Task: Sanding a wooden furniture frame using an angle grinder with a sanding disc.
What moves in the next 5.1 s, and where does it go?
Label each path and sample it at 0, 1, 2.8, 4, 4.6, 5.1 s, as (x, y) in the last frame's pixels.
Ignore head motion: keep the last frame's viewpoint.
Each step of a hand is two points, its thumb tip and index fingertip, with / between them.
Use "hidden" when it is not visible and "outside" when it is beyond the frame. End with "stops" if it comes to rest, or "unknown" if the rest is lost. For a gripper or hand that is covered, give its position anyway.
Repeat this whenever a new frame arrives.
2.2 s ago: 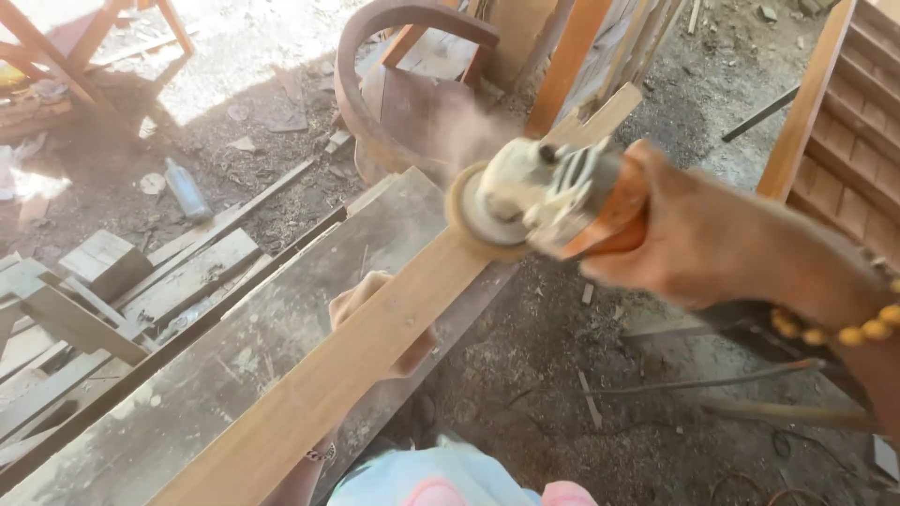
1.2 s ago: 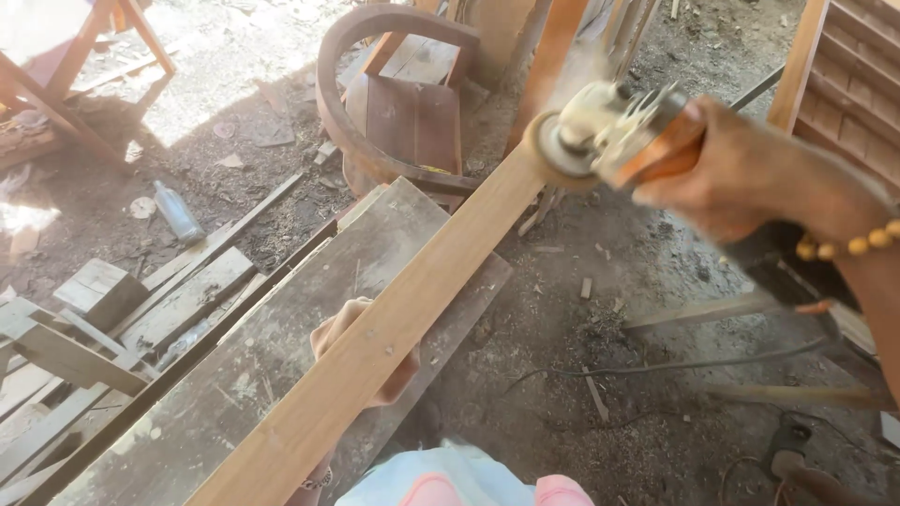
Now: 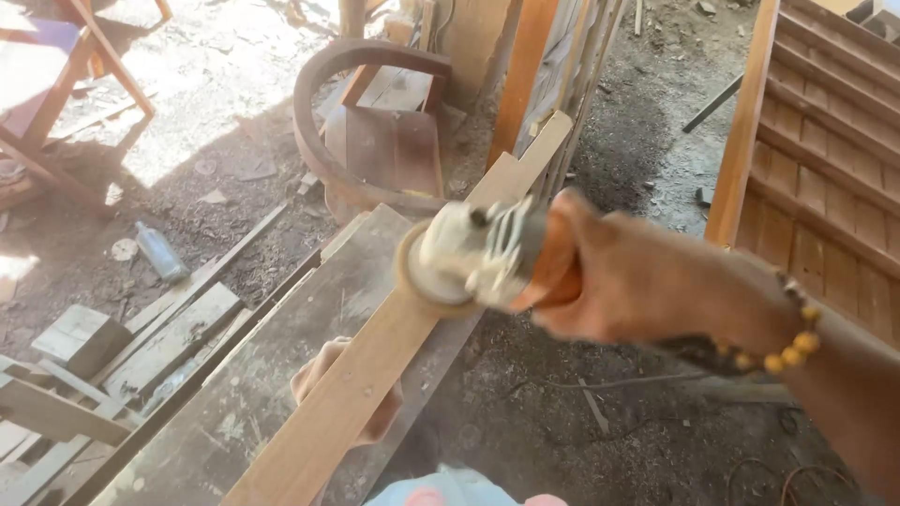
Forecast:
orange and silver angle grinder: (541, 267) (549, 185) hidden (671, 318) (637, 284) (694, 317)
pale wooden ladder-like frame: (366, 368) (366, 350) (293, 391) (210, 471) (372, 494) (345, 450)
left hand: (430, 304)/(429, 294) (369, 373)/(362, 360) (342, 413)/(293, 369) (267, 387)/(240, 395) (506, 466)/(468, 443) (467, 456)/(471, 445)
right hand: (545, 334)/(547, 248) (551, 230)/(526, 202) unknown

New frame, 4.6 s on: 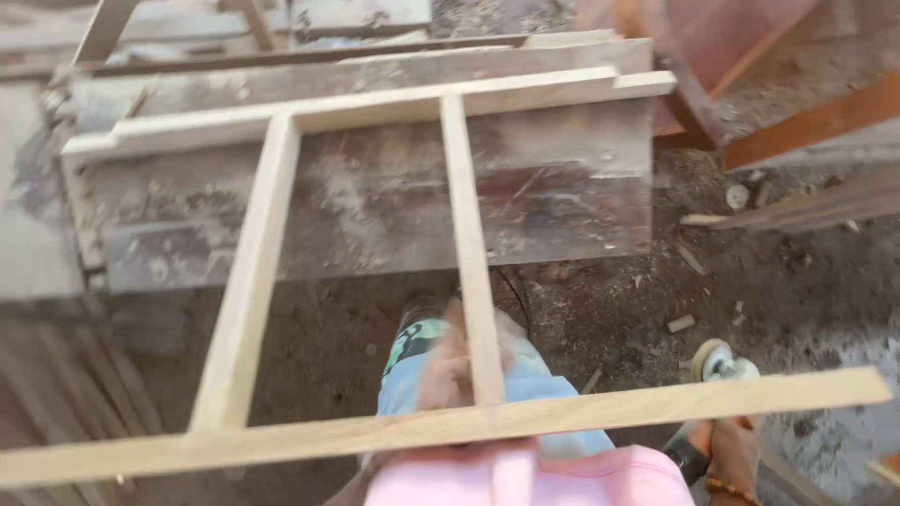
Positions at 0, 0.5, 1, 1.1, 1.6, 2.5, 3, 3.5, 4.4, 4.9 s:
orange and silver angle grinder: (720, 387) (728, 463) outside outside (738, 356) (299, 178) (293, 263) (292, 198) (304, 228) (291, 76)
pale wooden ladder-like frame: (373, 253) (383, 219) (388, 203) (377, 212) (369, 209) (353, 162) (335, 160) (333, 160) (370, 165) (390, 177)
left hand: (471, 350)/(464, 307) (447, 321)/(457, 319) (422, 321)/(431, 320) (418, 333)/(429, 329) (309, 367)/(333, 348) (273, 312)/(295, 302) (272, 308)/(297, 298) (274, 306)/(295, 301) (280, 310)/(298, 306) (298, 310)/(303, 306)

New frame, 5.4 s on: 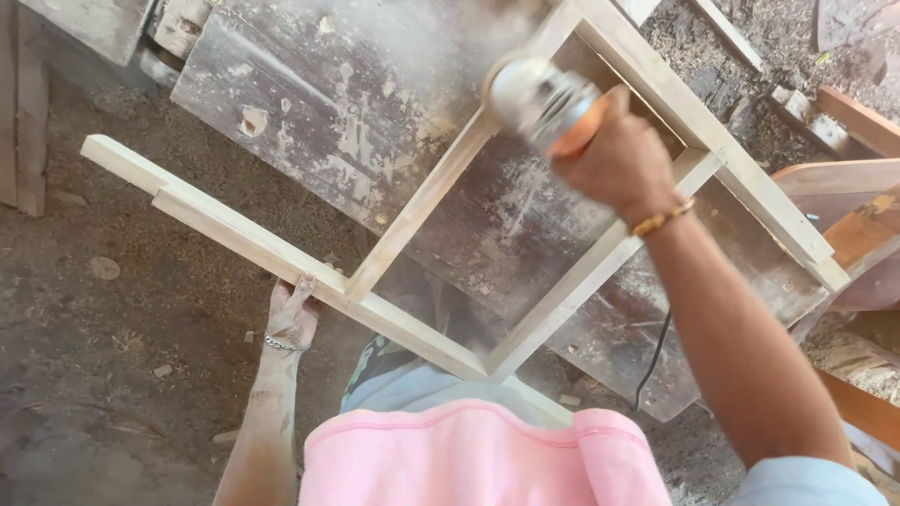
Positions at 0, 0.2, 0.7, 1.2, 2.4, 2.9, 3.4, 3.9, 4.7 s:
orange and silver angle grinder: (565, 122) (540, 134) (578, 84) (569, 99) (550, 191) (505, 272) (465, 314) (488, 297) (553, 222)
pale wooden ladder-like frame: (520, 211) (528, 213) (517, 215) (532, 219) (439, 145) (449, 146) (439, 155) (434, 143) (431, 134)
left hand: (311, 276)/(308, 257) (315, 277)/(315, 259) (312, 286)/(314, 269) (318, 275)/(320, 255) (298, 255)/(303, 239) (311, 237)/(324, 231) (307, 239)/(321, 233) (301, 240)/(313, 234) (299, 236)/(307, 229)
right hand: (548, 173)/(585, 131) (548, 160)/(586, 122) (572, 122)/(602, 96) (557, 141)/(598, 99) (539, 234)/(575, 188) (507, 300)/(536, 265) (474, 339)/(499, 302) (491, 317)/(517, 281) (558, 255)/(579, 221)

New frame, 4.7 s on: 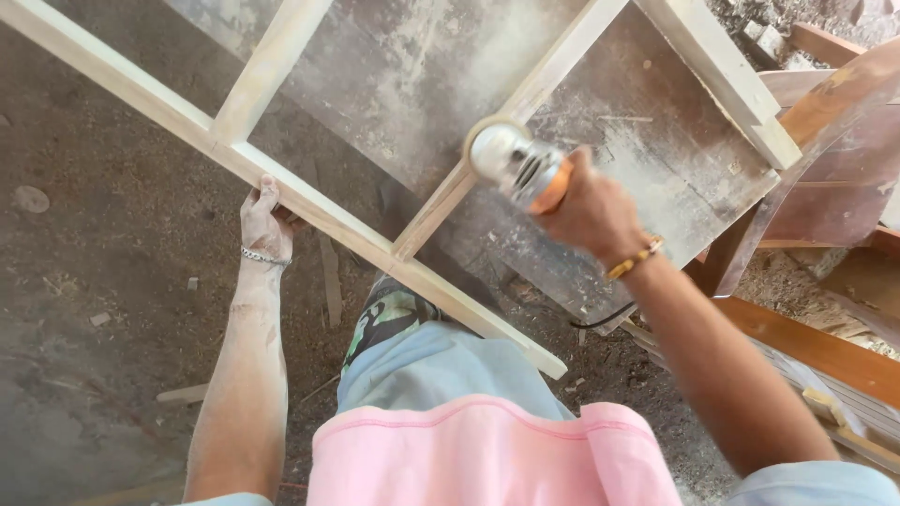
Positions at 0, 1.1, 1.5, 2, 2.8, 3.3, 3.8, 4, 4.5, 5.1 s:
orange and silver angle grinder: (537, 179) (616, 110) (645, 67) (639, 82) (478, 221) (440, 254) (601, 146) (515, 234) (694, 303) outside
pale wooden ladder-like frame: (415, 77) (419, 103) (416, 96) (424, 90) (443, 70) (427, 73) (416, 91) (404, 99) (421, 122) (543, 91)
left hand: (265, 180)/(276, 175) (283, 195)/(287, 189) (281, 198)/(285, 193) (281, 187)/(285, 180) (270, 155)/(283, 154) (268, 160)/(283, 159) (260, 199)/(266, 193) (256, 212)/(260, 202) (357, 240)/(337, 254) (570, 168)/(579, 128)
right hand: (540, 214)/(565, 179) (639, 126)/(674, 85) (624, 119)/(658, 91) (615, 120)/(658, 92) (479, 245)/(513, 213) (449, 273)/(475, 241) (571, 190)/(612, 169) (533, 247)/(565, 220) (670, 314)/(705, 315) (590, 492)/outside

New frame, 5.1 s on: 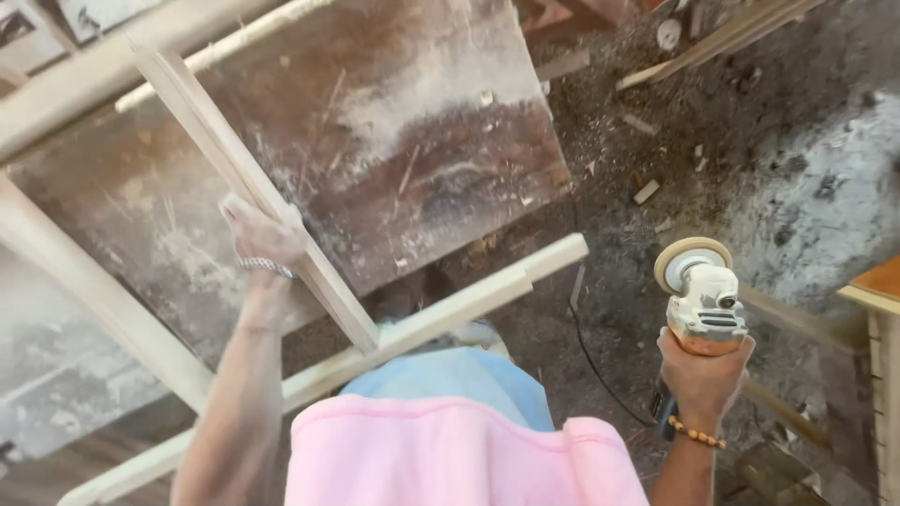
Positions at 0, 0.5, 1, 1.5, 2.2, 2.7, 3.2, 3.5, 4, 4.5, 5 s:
orange and silver angle grinder: (705, 323) (677, 376) (563, 351) (497, 327) (419, 302) (473, 264) (480, 242) (418, 279) (332, 353) (341, 340) (468, 260)
pale wooden ladder-like frame: (176, 253) (105, 224) (30, 275) (123, 254) (122, 236) (116, 252) (131, 247) (158, 241) (139, 247) (138, 244) (142, 259)
left hand: (289, 211)/(242, 202) (209, 161)/(145, 148) (139, 167)/(85, 164) (21, 289)/outside (66, 338)/(25, 339) (65, 338)/(20, 338) (64, 327)/(24, 327) (69, 312)/(27, 318) (69, 307)/(15, 311) (73, 309)/(27, 315) (70, 316)/(22, 323)
right hand: (674, 326)/(728, 328) (643, 372)/(688, 373) (512, 348)/(546, 331) (465, 343)/(486, 320) (423, 329)/(458, 296) (457, 308)/(494, 272) (452, 285)/(490, 250) (406, 309)/(443, 274) (338, 386)/(365, 346) (343, 382)/(373, 343) (443, 291)/(479, 261)

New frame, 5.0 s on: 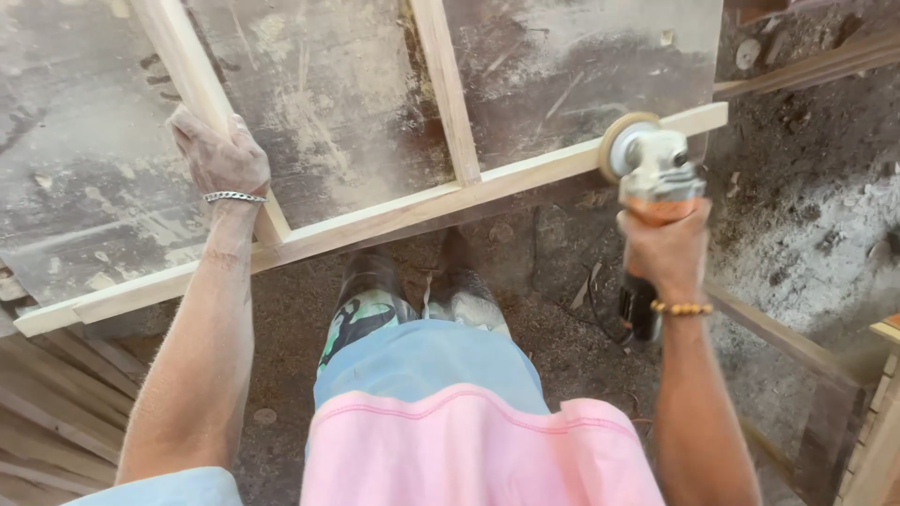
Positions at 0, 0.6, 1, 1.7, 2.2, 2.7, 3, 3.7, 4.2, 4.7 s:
orange and silver angle grinder: (658, 197) (423, 261) (396, 269) (369, 282) (441, 279) (352, 289) (221, 306) (332, 285) (344, 285) (229, 304)
pale wooden ladder-like frame: (316, 84) (342, 85) (344, 102) (286, 122) (265, 160) (267, 156) (267, 136) (271, 151) (289, 151) (246, 131)
left hand: (232, 114)/(188, 101) (264, 116)/(237, 98) (262, 122)/(242, 109) (145, 237)/(141, 229) (149, 292)/(134, 281) (136, 289)/(130, 278) (136, 281)/(136, 270) (133, 280)/(132, 271) (136, 275)/(134, 279) (124, 278)/(127, 282)
right hand: (617, 219)/(664, 203) (417, 290)/(459, 263) (400, 299)/(438, 276) (355, 313)/(391, 289) (408, 303)/(451, 286) (329, 313)/(370, 291) (237, 333)/(266, 300) (311, 315)/(346, 294) (325, 315)/(363, 296) (238, 334)/(268, 300)

